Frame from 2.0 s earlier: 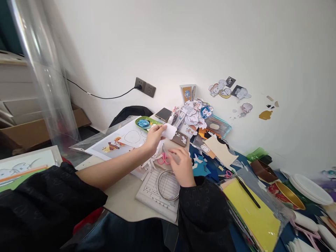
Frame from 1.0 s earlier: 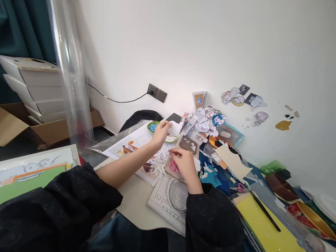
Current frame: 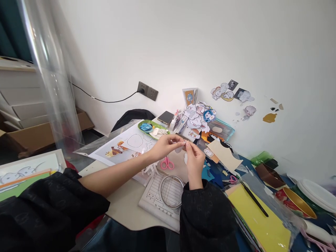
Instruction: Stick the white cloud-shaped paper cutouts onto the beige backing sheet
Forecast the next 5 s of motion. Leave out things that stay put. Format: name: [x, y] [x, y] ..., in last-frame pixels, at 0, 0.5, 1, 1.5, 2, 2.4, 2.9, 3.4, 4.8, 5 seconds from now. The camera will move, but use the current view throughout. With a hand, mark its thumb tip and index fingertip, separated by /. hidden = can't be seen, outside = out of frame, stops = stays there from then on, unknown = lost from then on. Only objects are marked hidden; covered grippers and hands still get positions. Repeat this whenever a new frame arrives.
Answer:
white cloud-shaped paper cutout: [180, 147] [179, 147] [179, 148] [181, 147] [171, 129] [177, 131] [183, 146] [187, 144] [188, 160] [188, 160]
left hand: [185, 142]/[185, 145] [185, 142]/[184, 145] [185, 142]/[185, 145] [184, 140]/[183, 142] [169, 123]/[166, 129] [172, 126]/[170, 131] [181, 149]/[176, 137] [181, 149]/[178, 139] [192, 158]/[181, 159] [192, 159]/[180, 159]
right hand: [187, 143]/[183, 141] [187, 143]/[183, 141] [187, 143]/[183, 141] [195, 144]/[190, 143] [163, 156]/[157, 156] [175, 147]/[169, 149] [187, 147]/[182, 149] [191, 145]/[189, 149] [203, 142]/[183, 137] [204, 143]/[183, 137]

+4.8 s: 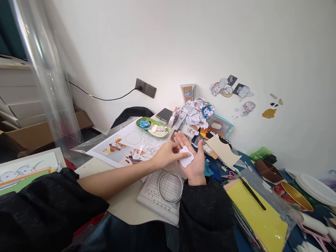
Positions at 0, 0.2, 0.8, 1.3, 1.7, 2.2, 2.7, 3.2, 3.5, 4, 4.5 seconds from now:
white cloud-shaped paper cutout: [186, 156] [186, 156] [192, 154] [189, 156] [187, 158] [189, 154] [189, 143] [186, 145] [191, 148] [189, 155] [190, 159]
left hand: [191, 155]/[179, 156] [190, 155]/[178, 156] [191, 164]/[181, 152] [188, 147]/[186, 150] [190, 150]/[185, 152] [189, 147]/[185, 149] [180, 136]/[183, 138] [183, 141]/[180, 143] [186, 145]/[183, 148] [194, 165]/[184, 151] [190, 148]/[180, 143]
right hand: [201, 139]/[181, 133] [202, 139]/[181, 133] [212, 142]/[193, 131] [208, 141]/[188, 131] [204, 140]/[184, 133] [214, 143]/[198, 136] [193, 141]/[191, 140] [193, 140]/[189, 141] [211, 142]/[197, 137] [212, 142]/[191, 132] [215, 145]/[193, 132]

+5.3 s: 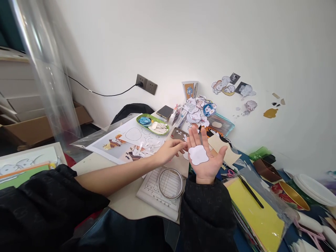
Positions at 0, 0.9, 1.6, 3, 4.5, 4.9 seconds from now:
white cloud-shaped paper cutout: [198, 155] [190, 154] [192, 153] [181, 147] [188, 144] [185, 144]
left hand: [187, 144]/[189, 150] [188, 150]/[183, 153] [190, 151]/[185, 153] [178, 129]/[190, 145] [173, 124]/[189, 136] [175, 126]/[189, 136]
right hand: [227, 144]/[203, 129] [205, 141]/[186, 130] [209, 140]/[202, 132] [173, 149]/[181, 145] [194, 143]/[193, 145] [192, 142]/[189, 140]

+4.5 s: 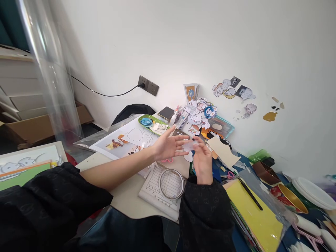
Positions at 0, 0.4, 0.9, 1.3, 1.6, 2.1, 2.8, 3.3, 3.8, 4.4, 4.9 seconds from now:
white cloud-shaped paper cutout: [190, 145] [186, 146] [185, 144] [186, 145] [185, 145] [198, 146] [186, 146] [183, 140] [197, 139] [186, 140] [183, 139]
left hand: [176, 126]/[191, 137] [177, 127]/[191, 137] [181, 130]/[190, 135] [182, 131]/[188, 133] [182, 131]/[186, 134] [181, 130]/[185, 134] [179, 129]/[188, 135] [175, 125]/[185, 131] [180, 129]/[186, 134] [173, 125]/[183, 133] [174, 124]/[186, 133]
right hand: [196, 145]/[195, 146] [194, 143]/[191, 141] [185, 144]/[187, 141] [185, 144]/[190, 139] [189, 143]/[189, 146] [205, 142]/[200, 140] [188, 143]/[193, 138] [184, 146]/[181, 141] [203, 142]/[199, 140] [188, 144]/[186, 140] [191, 145]/[190, 138]

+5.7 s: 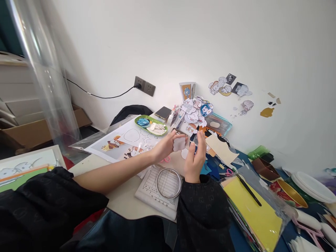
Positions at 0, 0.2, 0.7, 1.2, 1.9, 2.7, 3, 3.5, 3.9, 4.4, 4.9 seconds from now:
white cloud-shaped paper cutout: [179, 143] [181, 146] [185, 155] [177, 145] [177, 145] [183, 145] [183, 142] [185, 155] [185, 156] [184, 158] [187, 156]
left hand: [176, 129]/[189, 137] [190, 151]/[204, 157] [180, 138]/[196, 148] [175, 133]/[186, 138] [179, 136]/[185, 136] [183, 141]/[178, 143] [182, 139]/[178, 143] [191, 164]/[184, 152] [192, 163]/[183, 137] [185, 146]/[180, 134] [188, 150]/[183, 151]
right hand: [193, 144]/[197, 131] [196, 148]/[203, 133] [212, 146]/[202, 140] [185, 141]/[181, 141] [183, 144]/[182, 146] [191, 142]/[187, 144] [205, 140]/[196, 137] [203, 140]/[183, 132] [204, 140]/[186, 131] [205, 141]/[182, 132] [206, 141]/[185, 133]

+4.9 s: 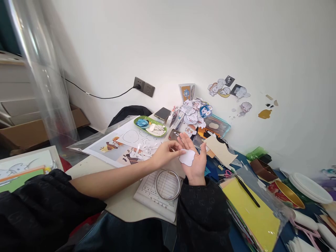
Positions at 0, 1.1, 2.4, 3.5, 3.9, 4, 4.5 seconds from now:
white cloud-shaped paper cutout: [187, 157] [188, 153] [193, 155] [186, 156] [187, 148] [188, 151] [187, 153]
left hand: [187, 151]/[183, 152] [190, 157]/[184, 151] [188, 150]/[187, 155] [183, 155]/[184, 159] [185, 145]/[181, 147] [187, 149]/[182, 149] [190, 160]/[182, 141]
right hand: [205, 142]/[185, 134] [209, 145]/[194, 130] [219, 146]/[197, 130] [209, 142]/[189, 133] [215, 144]/[197, 135] [212, 143]/[193, 134] [209, 144]/[189, 132]

